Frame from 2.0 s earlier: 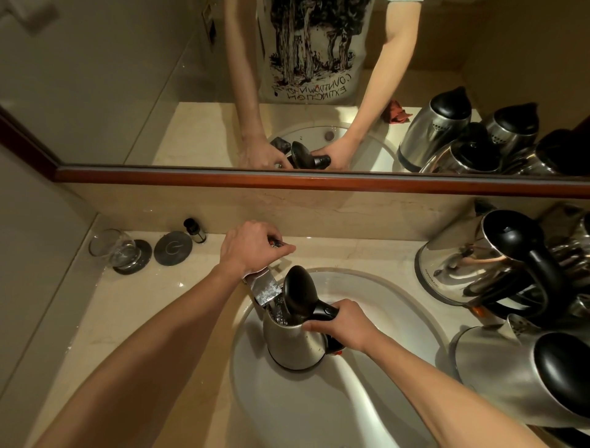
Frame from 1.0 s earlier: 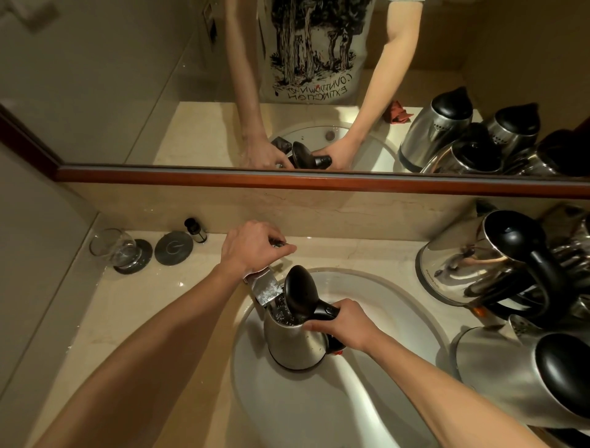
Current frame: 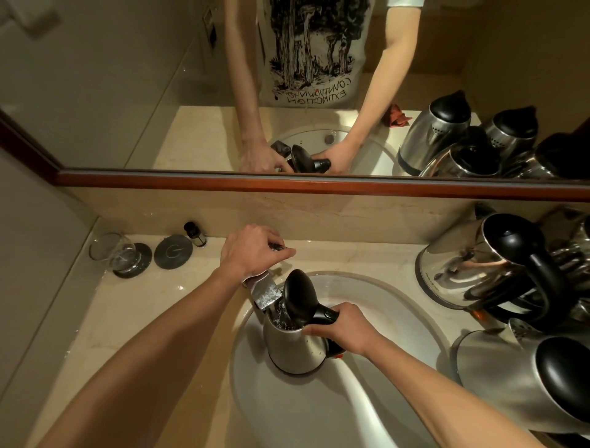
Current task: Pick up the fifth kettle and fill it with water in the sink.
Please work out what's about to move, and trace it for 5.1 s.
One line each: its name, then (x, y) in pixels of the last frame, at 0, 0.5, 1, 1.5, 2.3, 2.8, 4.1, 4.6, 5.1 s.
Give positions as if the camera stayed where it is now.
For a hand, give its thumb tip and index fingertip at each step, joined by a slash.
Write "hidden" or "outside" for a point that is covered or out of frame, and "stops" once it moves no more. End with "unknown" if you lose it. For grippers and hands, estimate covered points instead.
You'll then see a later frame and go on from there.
steel kettle with black lid and handle: (297, 333) (297, 333) (297, 332) (298, 333) (299, 339) (304, 346) (430, 436) outside outside
left hand: (297, 246)/(286, 246) (297, 245)/(285, 245) (295, 241)/(286, 249) (292, 240)/(284, 249) (275, 238)/(279, 233) (293, 339)/(294, 302) outside/(479, 424) outside outside
right hand: (302, 329)/(330, 335) (301, 330)/(328, 333) (301, 330)/(330, 334) (301, 329)/(329, 333) (307, 341)/(332, 346) (313, 356)/(332, 369) outside outside outside

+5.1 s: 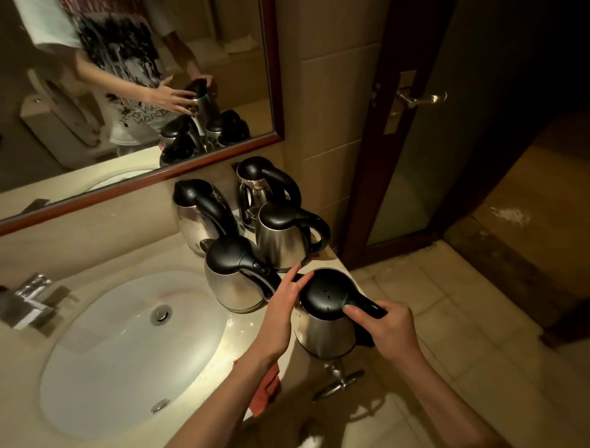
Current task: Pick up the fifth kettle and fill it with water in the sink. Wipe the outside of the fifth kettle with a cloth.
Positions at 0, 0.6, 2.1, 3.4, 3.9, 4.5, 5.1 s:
steel kettle with black lid and handle: (326, 312) (328, 291) (331, 283) (331, 283) (331, 283) (329, 288) (332, 288)
red cloth: (265, 388) (265, 388) (261, 370) (299, 348) (290, 341) (292, 278) (297, 278)
left hand: (296, 282)/(316, 267) (315, 260)/(320, 251) (239, 372)/(241, 372) (286, 348)/(270, 334) (295, 337)/(278, 318) (305, 288)/(296, 274) (308, 292)/(302, 275)
right hand: (347, 309)/(375, 330) (346, 286)/(365, 305) (272, 363)/(272, 360) (308, 354)/(293, 312) (292, 323)/(293, 328) (336, 237)/(319, 243) (346, 241)/(322, 243)

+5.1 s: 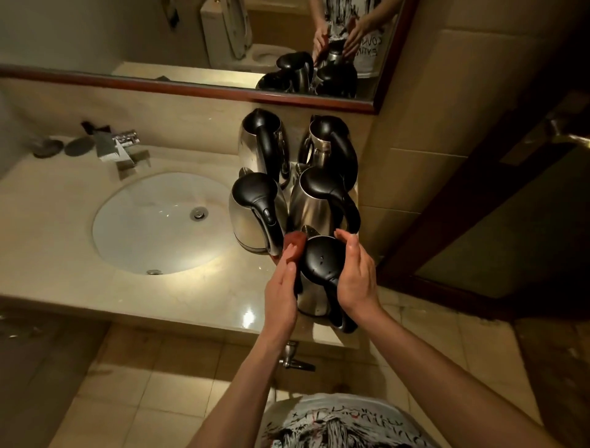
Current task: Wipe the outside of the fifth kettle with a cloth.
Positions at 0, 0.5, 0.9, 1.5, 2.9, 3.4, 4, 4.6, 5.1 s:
steel kettle with black lid and handle: (322, 276) (318, 276) (318, 276) (320, 275) (328, 278) (328, 278) (328, 278) (338, 261) (340, 269)
red cloth: (293, 245) (292, 243) (303, 230) (280, 276) (336, 260) (320, 246) (326, 239) (351, 254) (359, 276)
left hand: (290, 262)/(298, 245) (286, 247)/(303, 243) (291, 224)/(317, 234) (296, 284)/(279, 270) (362, 266)/(356, 247) (272, 280)/(277, 256) (268, 265)/(274, 247) (347, 242)/(325, 234) (351, 252)/(320, 232)
right hand: (353, 238)/(336, 228) (355, 238)/(336, 229) (354, 236)/(334, 228) (355, 237)/(337, 228) (385, 225)/(354, 223) (323, 240)/(315, 227) (317, 238)/(304, 232) (368, 249)/(340, 236) (393, 258)/(362, 258)

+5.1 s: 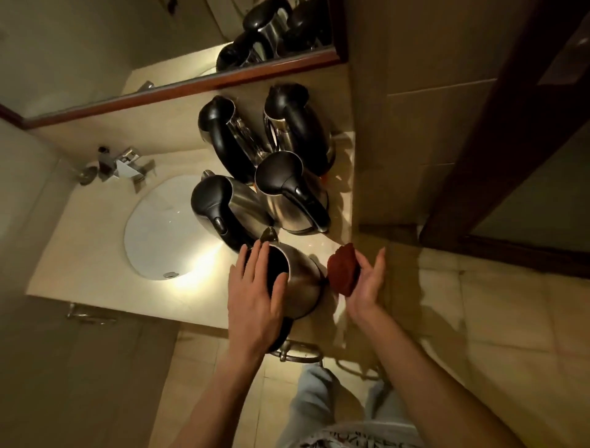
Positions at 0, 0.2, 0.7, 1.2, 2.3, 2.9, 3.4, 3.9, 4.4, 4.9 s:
steel kettle with black lid and handle: (288, 280) (278, 284) (270, 282) (270, 283) (271, 288) (276, 289) (272, 291) (285, 309) (272, 329) (269, 300)
red cloth: (343, 270) (333, 271) (297, 259) (289, 248) (273, 289) (308, 296) (301, 281) (282, 256) (247, 305) (263, 328)
left hand: (280, 268)/(264, 239) (256, 274)/(249, 243) (248, 272)/(249, 245) (242, 268)/(248, 246) (230, 277)/(238, 256) (236, 274)/(240, 255) (234, 269)/(231, 250) (236, 265)/(250, 242) (243, 300)/(229, 281) (263, 331)/(257, 321)
right hand: (379, 248)/(351, 247) (351, 255)/(336, 251) (311, 243)/(289, 243) (301, 223)/(280, 235) (275, 313)/(271, 260) (297, 307)/(306, 279) (308, 266)/(304, 253) (281, 231)/(271, 228) (238, 267)/(243, 265) (262, 266)/(268, 243)

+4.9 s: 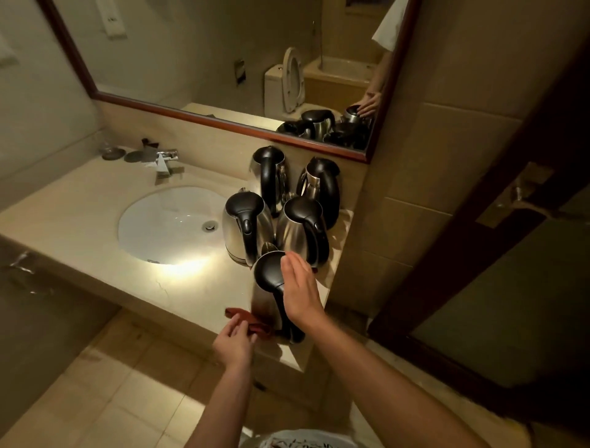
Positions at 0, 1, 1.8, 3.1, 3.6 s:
steel kettle with black lid and handle: (275, 289) (274, 283) (273, 286) (269, 281) (264, 270)
red cloth: (247, 322) (260, 312) (247, 289) (231, 294) (229, 291)
left hand: (248, 323)/(243, 316) (230, 291)/(260, 301) (222, 276)/(248, 276) (231, 290)/(225, 278) (219, 297)/(229, 276)
right hand: (284, 258)/(286, 249) (287, 262)/(287, 251) (293, 259)/(286, 253) (275, 255)/(287, 242) (226, 225)/(246, 217)

